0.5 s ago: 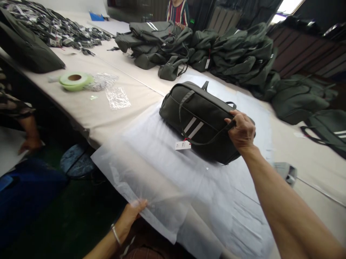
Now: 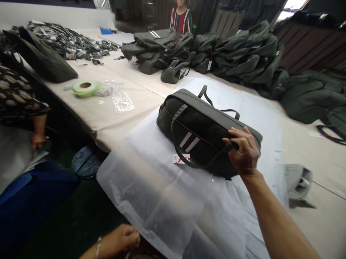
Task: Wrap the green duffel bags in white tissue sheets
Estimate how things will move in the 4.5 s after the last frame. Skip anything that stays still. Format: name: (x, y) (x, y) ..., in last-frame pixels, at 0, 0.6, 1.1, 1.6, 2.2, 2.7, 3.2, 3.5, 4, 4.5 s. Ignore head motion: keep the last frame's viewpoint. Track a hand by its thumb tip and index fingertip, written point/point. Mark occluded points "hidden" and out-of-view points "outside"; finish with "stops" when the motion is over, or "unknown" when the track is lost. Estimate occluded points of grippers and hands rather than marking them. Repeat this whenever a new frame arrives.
green duffel bag with white stripes: (205, 134) (203, 133) (205, 121) (201, 125) (199, 125) (193, 112) (191, 112) (192, 110) (185, 92) (200, 105)
left hand: (138, 236)/(134, 245) (165, 91)/(168, 96) (169, 88)/(173, 92) (164, 98)/(163, 96) (184, 153)/(188, 148) (175, 113)/(175, 115) (180, 87)/(183, 84) (178, 101)/(186, 95) (226, 97)/(232, 91) (211, 83)/(208, 74)
right hand: (224, 138)/(229, 141) (267, 143)/(251, 144) (264, 134)/(254, 133) (259, 135)/(261, 137) (189, 149)/(188, 152) (195, 138)/(195, 145) (241, 65)/(236, 81) (251, 57)/(251, 68) (244, 51)/(246, 61) (233, 59)/(231, 67)

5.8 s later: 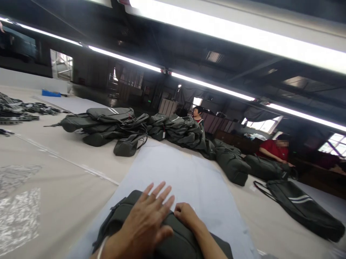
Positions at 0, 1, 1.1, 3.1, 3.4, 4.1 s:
green duffel bag with white stripes: (170, 234) (168, 249) (166, 249) (164, 243) (189, 258) (177, 249)
left hand: (167, 242)/(175, 213) (168, 213)/(169, 200) (168, 213)/(169, 201) (93, 257)/(103, 233) outside/(102, 241) (94, 255)/(105, 238)

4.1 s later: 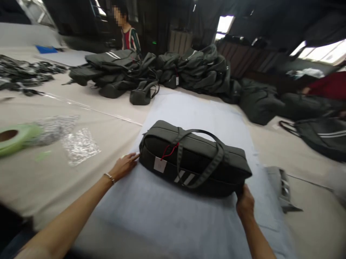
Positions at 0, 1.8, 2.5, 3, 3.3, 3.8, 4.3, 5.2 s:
green duffel bag with white stripes: (194, 161) (183, 176) stops
white tissue sheet: (187, 201) (187, 201) (187, 201) (199, 119) (207, 111) (214, 118) (198, 146) (199, 150)
left hand: (136, 161)/(141, 154) (191, 126)/(195, 112) unknown
right hand: (235, 186)/(235, 178) (269, 149)/(259, 150) (211, 113)/(211, 112) (210, 116)/(208, 116) (221, 106)/(220, 109) (254, 146)/(242, 147) (253, 193)/(243, 185) unknown

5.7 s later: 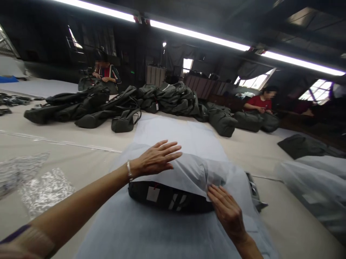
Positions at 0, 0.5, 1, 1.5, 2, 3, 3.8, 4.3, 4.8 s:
white tissue sheet: (187, 169) (192, 169) (191, 168) (185, 168) (174, 164) (170, 173) (201, 242) outside outside
left hand: (172, 170)/(179, 158) (182, 185)/(192, 168) (181, 184)/(192, 170) (181, 186)/(191, 171) (181, 184)/(190, 171) (177, 189)/(185, 180) outside outside outside
right hand: (212, 199)/(206, 193) (221, 194)/(220, 178) (205, 190)/(213, 175) (209, 170)/(213, 174) (210, 171)/(211, 175) (198, 179)/(196, 163) (185, 180)/(184, 165) stops

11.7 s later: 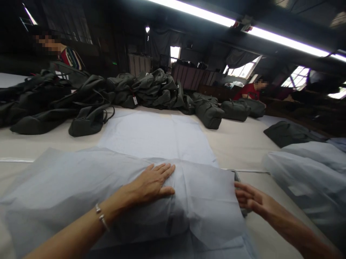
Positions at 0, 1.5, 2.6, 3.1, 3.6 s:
white tissue sheet: (141, 198) (141, 192) (143, 198) (142, 194) (137, 188)
right hand: (245, 195)/(229, 183) (200, 222)/(184, 219) (171, 194)/(167, 170) (171, 193)/(166, 172) (188, 157)/(184, 153)

